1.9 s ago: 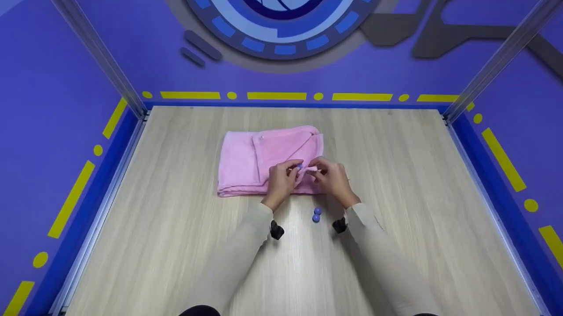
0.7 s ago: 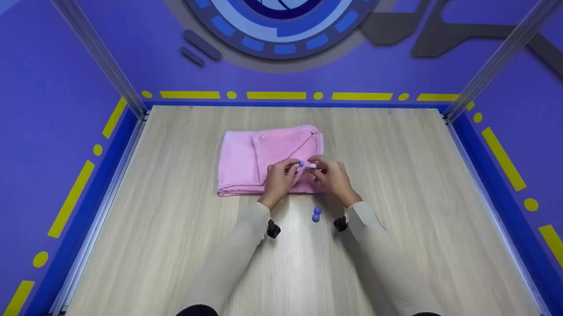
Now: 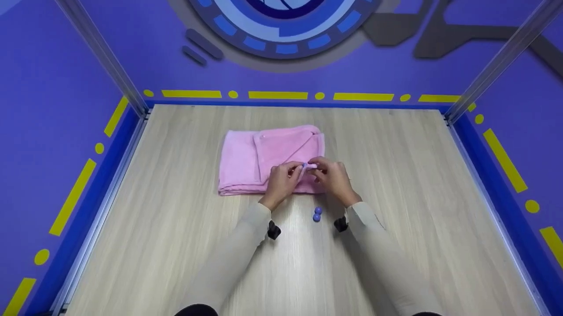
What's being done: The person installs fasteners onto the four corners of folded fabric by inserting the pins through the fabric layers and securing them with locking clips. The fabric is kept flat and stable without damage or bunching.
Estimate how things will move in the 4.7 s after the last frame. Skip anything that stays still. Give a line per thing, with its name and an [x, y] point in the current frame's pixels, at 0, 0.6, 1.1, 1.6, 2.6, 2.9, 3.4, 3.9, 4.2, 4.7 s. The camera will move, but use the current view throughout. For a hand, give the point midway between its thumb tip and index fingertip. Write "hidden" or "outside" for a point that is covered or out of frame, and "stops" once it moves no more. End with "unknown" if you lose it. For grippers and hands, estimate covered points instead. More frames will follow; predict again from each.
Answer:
left hand: [306, 169] [310, 179] [305, 172] [286, 150] [268, 145] [269, 148] [267, 145] [264, 152] [259, 158] [254, 165]
right hand: [311, 171] [312, 171] [315, 165] [324, 165] [331, 170] [335, 172] [341, 171] [345, 177] [344, 181] [343, 182]

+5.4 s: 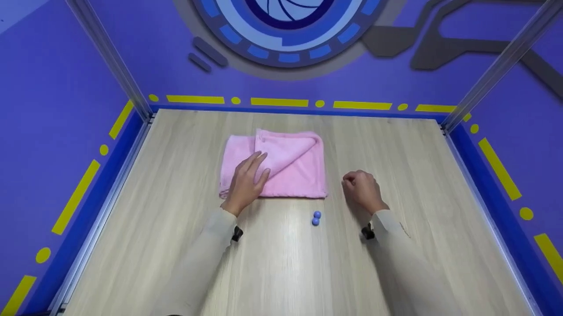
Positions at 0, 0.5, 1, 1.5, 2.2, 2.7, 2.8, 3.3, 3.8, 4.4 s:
small metal pin: hidden [344, 181] [341, 183] [341, 185] [341, 187] [340, 184] [340, 184] [331, 178] [319, 175] hidden
left hand: [271, 165] [302, 178] [318, 194] [317, 199] [319, 197] [318, 187] [317, 185] [314, 178] [311, 176] [310, 174]
right hand: [347, 184] [352, 184] [353, 184] [354, 187] [354, 191] [351, 183] [348, 183] [335, 180] [325, 180] [318, 175]

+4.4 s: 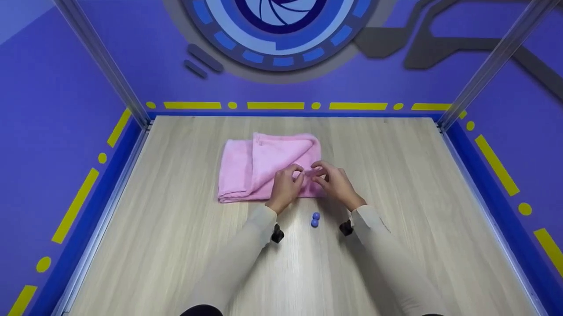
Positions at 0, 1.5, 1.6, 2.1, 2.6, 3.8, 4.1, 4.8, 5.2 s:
left hand: [307, 176] [307, 177] [308, 177] [306, 176] [307, 175] [319, 202] [323, 215] [320, 218] [319, 213]

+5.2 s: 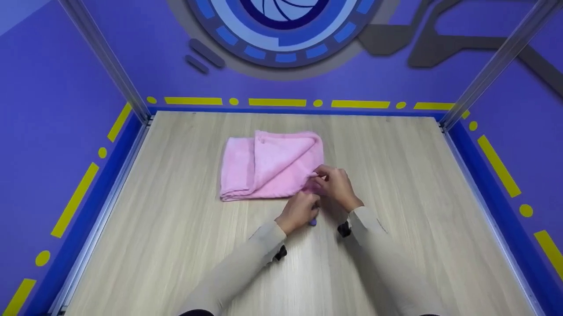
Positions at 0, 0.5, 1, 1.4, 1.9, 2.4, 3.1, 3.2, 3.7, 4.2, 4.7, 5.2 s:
left hand: [319, 211] [315, 186] [305, 172] [304, 170] [304, 171] [306, 173] [306, 173] [306, 173] [306, 174] [309, 175] [312, 185] [312, 188]

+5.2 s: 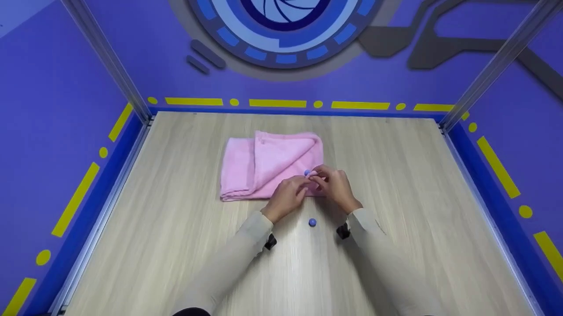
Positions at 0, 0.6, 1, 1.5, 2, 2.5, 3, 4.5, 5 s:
round blue locking clip: [307, 172] [300, 160] [284, 143] hidden hidden hidden hidden hidden hidden
left hand: [312, 188] [301, 172] [287, 154] [271, 145] [266, 151] [266, 153] [265, 153] [265, 158] [300, 169]
right hand: [314, 179] [326, 177] [330, 179] [333, 180] [337, 182] [340, 182] [345, 181] [348, 182] [353, 181]

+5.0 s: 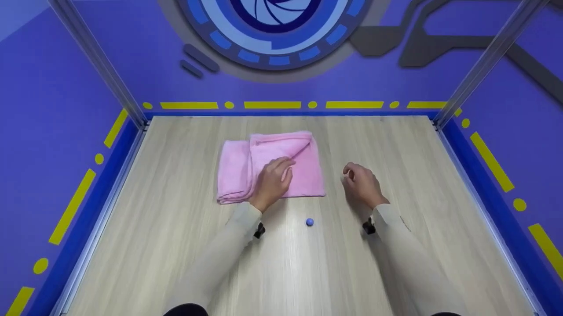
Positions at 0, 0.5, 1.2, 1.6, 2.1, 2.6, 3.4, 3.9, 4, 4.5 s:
left hand: [296, 169] [315, 195] [324, 206] [324, 203] [317, 188] [310, 177] [304, 171] stops
right hand: [349, 180] [351, 185] [351, 183] [350, 183] [346, 178] [332, 173] [315, 166] [312, 166] stops

